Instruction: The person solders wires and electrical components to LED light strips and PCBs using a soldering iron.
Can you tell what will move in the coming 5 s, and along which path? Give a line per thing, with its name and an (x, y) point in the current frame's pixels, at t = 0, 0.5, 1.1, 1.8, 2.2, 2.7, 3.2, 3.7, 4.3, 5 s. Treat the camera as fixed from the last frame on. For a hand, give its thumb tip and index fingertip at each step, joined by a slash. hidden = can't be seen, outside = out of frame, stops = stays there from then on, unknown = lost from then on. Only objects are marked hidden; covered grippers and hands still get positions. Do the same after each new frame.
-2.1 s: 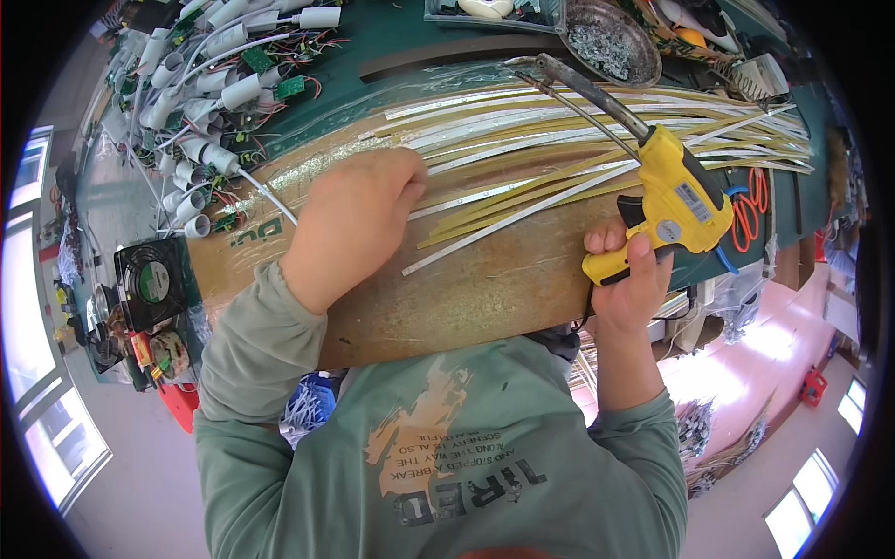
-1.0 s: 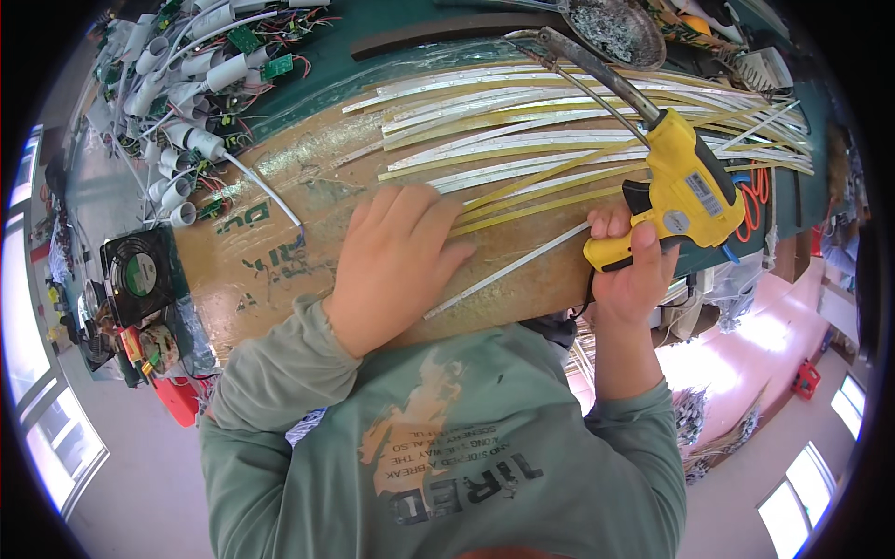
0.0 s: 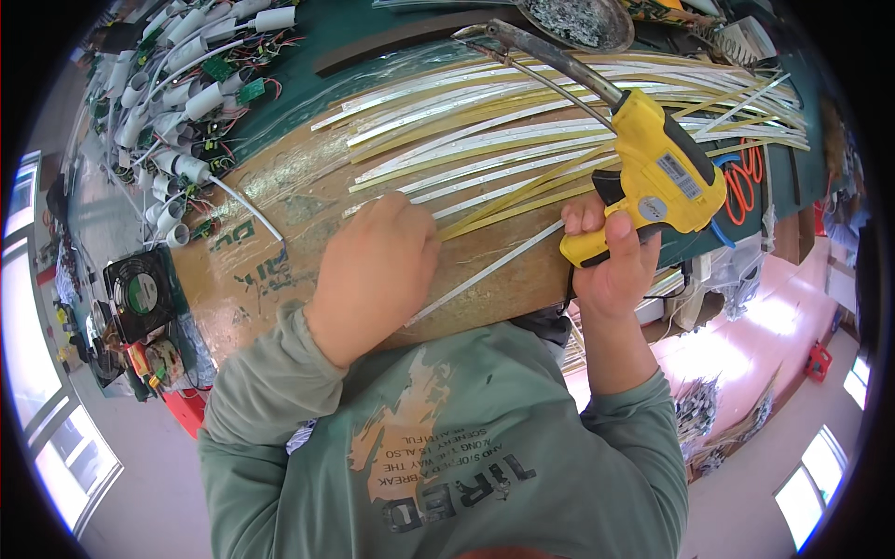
yellow soldering gun: (654, 158) (653, 156) (697, 173) (691, 149) (694, 151) (689, 154) (699, 168) (727, 200) (726, 161) (746, 160)
white LED strip: hidden hidden hidden (544, 208) (544, 208) (544, 208) (551, 223) (535, 234) (535, 234) (536, 213)
bunch of white and yellow LED strips: (545, 143) (545, 141) (555, 127) (558, 124) (572, 118) (573, 119) (545, 119) (570, 115) (555, 115) (555, 115)
left hand: (429, 245)/(424, 235) (423, 249)/(412, 246) (393, 226)/(423, 182) (429, 296)/(425, 279) (428, 223)/(418, 220) (406, 78)/(404, 67) (421, 284)/(448, 244) (413, 187)/(414, 166) (384, 244)/(383, 229) (381, 235)/(385, 232)
right hand: (619, 224)/(615, 185) (616, 221)/(615, 183) (651, 228)/(645, 182) (651, 203)/(652, 161) (656, 196)/(654, 185) (651, 199)/(652, 169) (655, 218)/(660, 174) (685, 239)/(695, 202) (692, 192)/(709, 152) (715, 195)/(731, 160)

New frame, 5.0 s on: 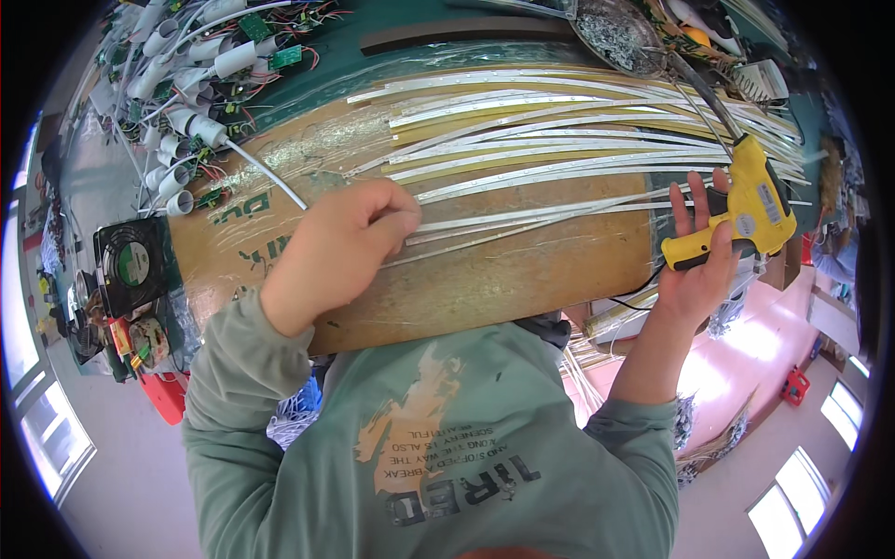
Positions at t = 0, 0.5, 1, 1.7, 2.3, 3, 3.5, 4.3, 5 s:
yellow soldering gun: (752, 190) (733, 199) (744, 206) (680, 197) (674, 192) (678, 195) (682, 203) (568, 317) (566, 362)
white lamp cap with cable and driver board: (207, 130) (207, 130) (207, 130) (207, 130) (207, 134) (257, 215) (312, 266) (292, 253) (299, 261)
left hand: (410, 221)/(412, 220) (430, 229)/(417, 218) (374, 269)/(369, 255) (292, 211)/(307, 182) (284, 238)/(295, 212) (76, 261)/(72, 246) (304, 307)/(276, 287) (379, 276)/(394, 261) (389, 288)/(408, 268)
right hand: (723, 219)/(737, 188) (709, 227)/(721, 198) (723, 233)/(727, 196) (656, 252)/(646, 201) (646, 247)/(642, 199) (649, 242)/(639, 203) (641, 250)/(642, 206) (530, 370)/(531, 350) (528, 390)/(535, 386)

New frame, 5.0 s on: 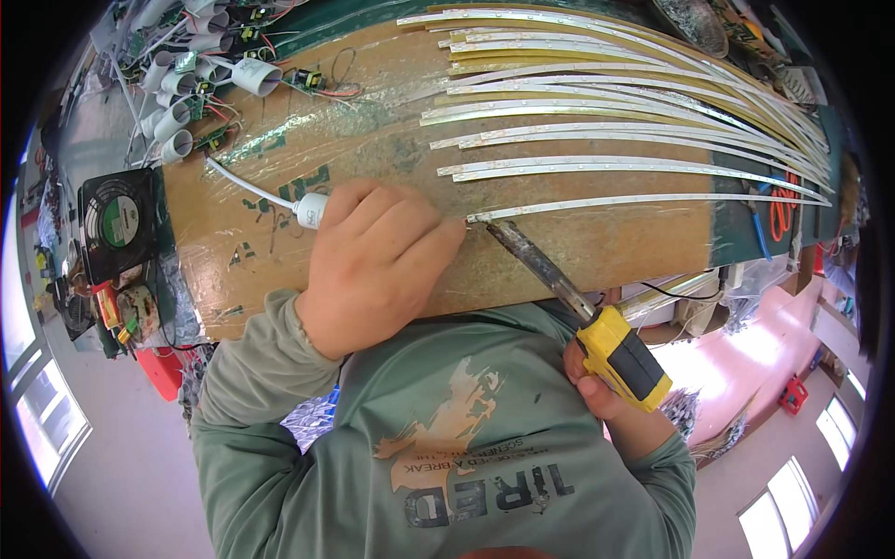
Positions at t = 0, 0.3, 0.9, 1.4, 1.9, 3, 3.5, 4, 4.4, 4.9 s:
right hand: (569, 377)/(575, 372) (563, 376)/(569, 369) (565, 378)/(569, 372) (567, 376)/(571, 374) (584, 380)/(582, 362) (584, 381)/(589, 359) (579, 379)/(582, 352) (564, 377)/(571, 374) (562, 375)/(569, 371) (574, 375)/(577, 370)

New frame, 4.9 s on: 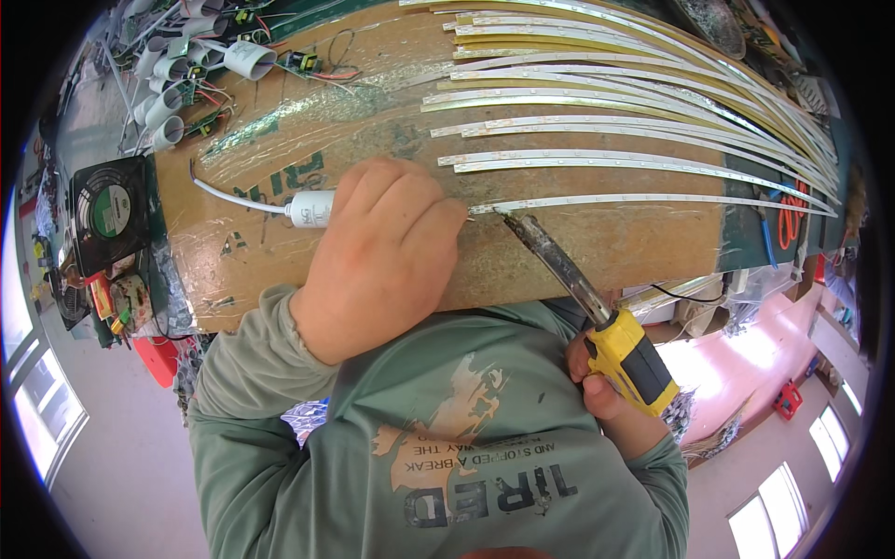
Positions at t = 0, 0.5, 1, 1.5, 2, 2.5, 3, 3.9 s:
yellow soldering gun: (621, 349) (616, 351) (614, 350) (613, 348) (622, 347) (823, 271) (771, 158) (741, 181)
white lamp cap with cable and driver board: (315, 208) (313, 210) (314, 209) (314, 209) (315, 209) (312, 216) (332, 209) (241, 203)
left hand: (438, 229)/(459, 210) (437, 230)/(458, 211) (443, 227)/(458, 211) (445, 228)/(458, 211) (444, 230)/(460, 213) (441, 238)/(448, 226) (456, 239)/(457, 224) (336, 101)/(347, 87)
right hand: (573, 375)/(576, 370) (571, 376)/(574, 374) (568, 374)/(574, 374) (568, 374)/(570, 371) (571, 376)/(576, 370) (785, 272)/(790, 223) (749, 188)/(721, 130) (700, 224)/(681, 144)

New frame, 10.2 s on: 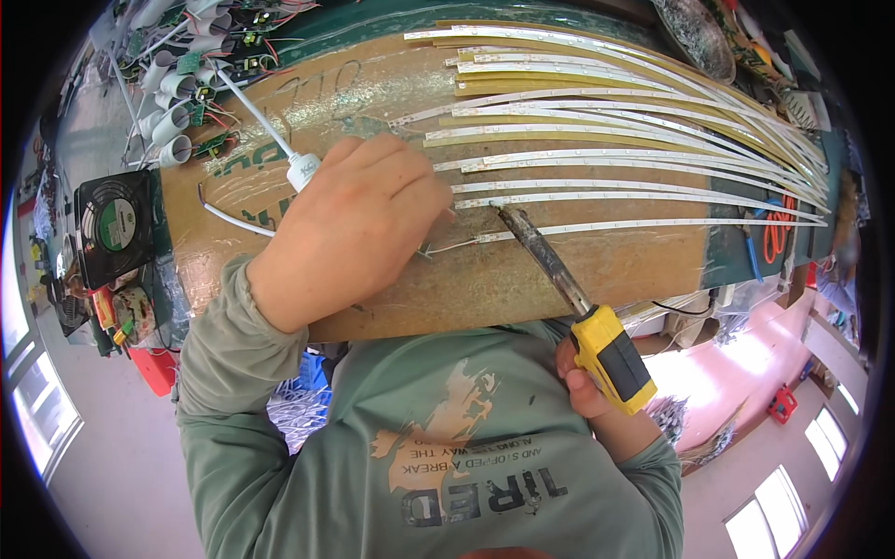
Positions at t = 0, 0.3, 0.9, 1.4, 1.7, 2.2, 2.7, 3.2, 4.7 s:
yellow soldering gun: (604, 347) (603, 347) (591, 349) (590, 345) (595, 349) (615, 342) (781, 155) (780, 167) (693, 224)
white LED strip: (643, 196) (643, 196) (643, 196) (643, 196) (643, 196) (648, 199) (651, 198) (652, 200) (618, 199)
right hand: (556, 369)/(560, 366) (554, 368)/(558, 364) (543, 375)/(541, 344) (541, 374)/(548, 362) (542, 375)/(551, 369) (560, 369)/(565, 362) (754, 175)/(749, 164) (756, 182)/(743, 183) (637, 294)/(629, 183)

